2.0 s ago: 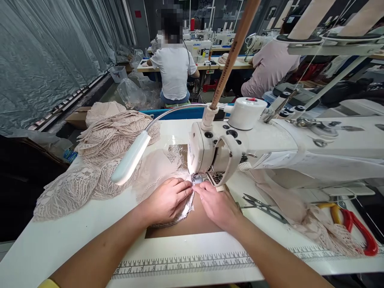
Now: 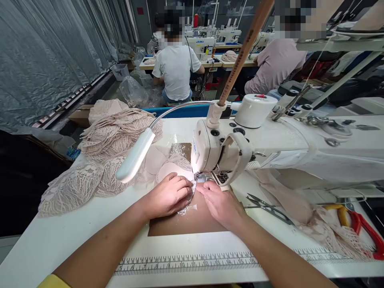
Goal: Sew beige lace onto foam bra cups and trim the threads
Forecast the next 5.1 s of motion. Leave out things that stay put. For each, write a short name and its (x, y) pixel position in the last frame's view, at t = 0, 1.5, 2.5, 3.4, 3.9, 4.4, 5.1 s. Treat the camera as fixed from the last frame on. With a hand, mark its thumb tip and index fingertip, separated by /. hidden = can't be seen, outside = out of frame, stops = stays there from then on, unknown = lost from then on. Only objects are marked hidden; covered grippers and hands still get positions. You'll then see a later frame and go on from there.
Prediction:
beige lace foam bra cup: (176, 184) (176, 181) (178, 183) (176, 177) (173, 172) (178, 192) (177, 188)
left hand: (189, 200)/(193, 195) (187, 202)/(194, 197) (190, 195)/(197, 188) (190, 192)/(197, 187) (188, 187)/(195, 180) (189, 198)/(186, 192) (195, 198)/(198, 186)
right hand: (209, 194)/(196, 188) (206, 206)/(195, 206) (206, 210)/(196, 211) (210, 196)/(196, 190) (209, 194)/(196, 185) (210, 190)/(199, 184) (209, 196)/(198, 192)

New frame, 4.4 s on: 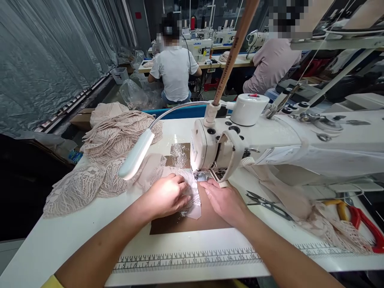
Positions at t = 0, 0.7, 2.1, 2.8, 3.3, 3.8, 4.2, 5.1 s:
beige lace foam bra cup: (179, 190) (178, 187) (173, 175) (179, 204) (181, 224) (179, 239) (179, 233) (180, 236)
black thread snips: (269, 206) (269, 206) (269, 206) (269, 206) (261, 207) (212, 225) (190, 213) (186, 207)
left hand: (189, 196)/(186, 190) (195, 196)/(199, 184) (184, 182)/(191, 173) (185, 218)/(195, 219) (185, 204)/(187, 180) (188, 209)/(169, 201) (187, 206)/(182, 202) (187, 205)/(191, 205)
right hand: (210, 189)/(199, 182) (209, 194)/(199, 190) (206, 193)/(194, 185) (261, 207)/(245, 195) (262, 199)/(257, 199) (204, 204)/(197, 197) (191, 199)/(188, 199) (191, 203)/(185, 201)

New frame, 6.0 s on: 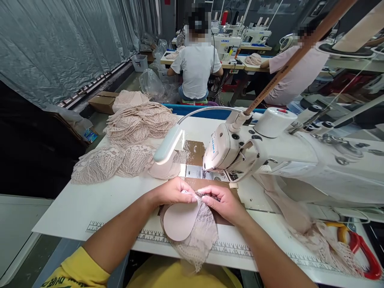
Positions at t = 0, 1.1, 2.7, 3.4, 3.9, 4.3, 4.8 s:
beige lace foam bra cup: (187, 224) (192, 226) (198, 240) (223, 244) (218, 244) (220, 240) (220, 240)
beige lace foam bra cup: (164, 169) (164, 169) (164, 169) (170, 197) (169, 212) (171, 218) (174, 216)
black thread snips: (205, 195) (210, 202) (216, 199) (214, 207) (191, 198) (198, 198) (197, 193)
left hand: (198, 200)/(194, 204) (179, 190)/(184, 183) (197, 205)/(189, 209) (181, 181)/(185, 175) (186, 189)/(183, 184) (192, 196)/(188, 193) (193, 194)/(193, 196)
right hand: (200, 197)/(195, 195) (203, 199)/(205, 203) (206, 194)/(202, 192) (208, 195)/(208, 203) (189, 192)/(195, 199) (193, 193)/(192, 196) (198, 193)/(195, 189)

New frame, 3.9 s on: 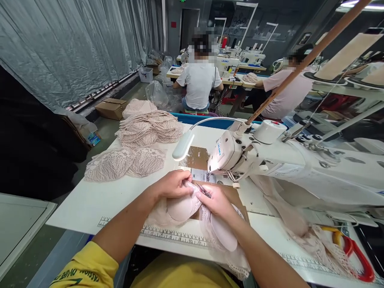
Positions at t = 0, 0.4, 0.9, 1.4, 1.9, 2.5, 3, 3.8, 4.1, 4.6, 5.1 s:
beige lace foam bra cup: (179, 208) (181, 212) (184, 209) (186, 209) (185, 212) (186, 213) (185, 208) (193, 207) (192, 208) (187, 208) (189, 209)
black thread snips: (203, 190) (208, 193) (206, 190) (203, 190) (205, 192) (203, 193) (206, 187) (212, 190) (212, 190) (206, 188) (203, 192)
left hand: (192, 189)/(189, 185) (199, 195)/(194, 193) (200, 192)/(199, 195) (203, 194)/(199, 200) (201, 197)/(198, 202) (199, 198)/(198, 200) (189, 191)/(187, 192) (195, 193)/(189, 193) (194, 190)/(190, 189) (197, 191)/(197, 194) (200, 194)/(198, 197)
right hand: (195, 191)/(201, 199) (199, 193)/(199, 196) (205, 192)/(201, 190) (202, 191)/(200, 194) (199, 192)/(197, 193) (197, 196)/(197, 194) (200, 189)/(200, 194) (203, 189)/(207, 194) (204, 190)/(206, 194) (204, 189)/(199, 187) (201, 192)/(199, 195)

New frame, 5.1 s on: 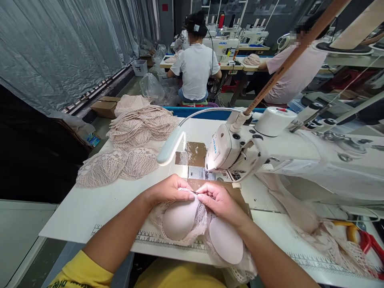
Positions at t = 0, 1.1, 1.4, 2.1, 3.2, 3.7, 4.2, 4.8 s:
beige lace foam bra cup: (227, 242) (227, 242) (227, 242) (227, 242) (227, 242) (223, 237) (149, 184) (141, 161)
beige lace foam bra cup: (181, 218) (181, 213) (183, 214) (183, 216) (181, 216) (165, 244) (83, 199) (97, 171)
black thread snips: (200, 194) (202, 189) (201, 189) (202, 190) (214, 190) (246, 225) (155, 195) (149, 200)
left hand: (196, 197)/(195, 199) (197, 192)/(195, 195) (198, 192)/(193, 195) (199, 195)/(196, 196) (194, 198)/(194, 195) (158, 220)/(159, 222) (69, 209)/(71, 210) (112, 171)/(112, 157)
right hand: (198, 194)/(197, 196) (201, 192)/(197, 189) (198, 191)/(197, 190) (200, 190)/(199, 192) (210, 194)/(209, 188) (232, 221)/(237, 224) (160, 191)/(159, 184) (166, 198)/(153, 194)

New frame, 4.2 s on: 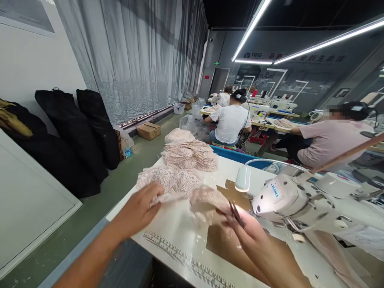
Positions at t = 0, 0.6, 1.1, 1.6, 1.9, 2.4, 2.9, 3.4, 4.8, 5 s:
beige lace foam bra cup: (210, 205) (189, 183) stops
beige lace foam bra cup: (168, 198) (159, 180) stops
black thread snips: (236, 214) (214, 220) outside outside outside outside (240, 266) outside stops
beige lace foam bra cup: outside outside outside outside outside outside outside (158, 226) stops
beige lace foam bra cup: (327, 250) (327, 250) (327, 250) (351, 261) outside (230, 235) (229, 242) (228, 250) outside outside
left hand: (160, 201)/(161, 202) (170, 183)/(169, 171) (200, 212)/(201, 201) outside outside outside/(242, 275) outside/(233, 281) (226, 242)/(227, 226) outside outside
right hand: (228, 214)/(220, 208) (219, 225)/(205, 216) outside outside outside outside (255, 278)/(241, 270) outside/(271, 275) unknown

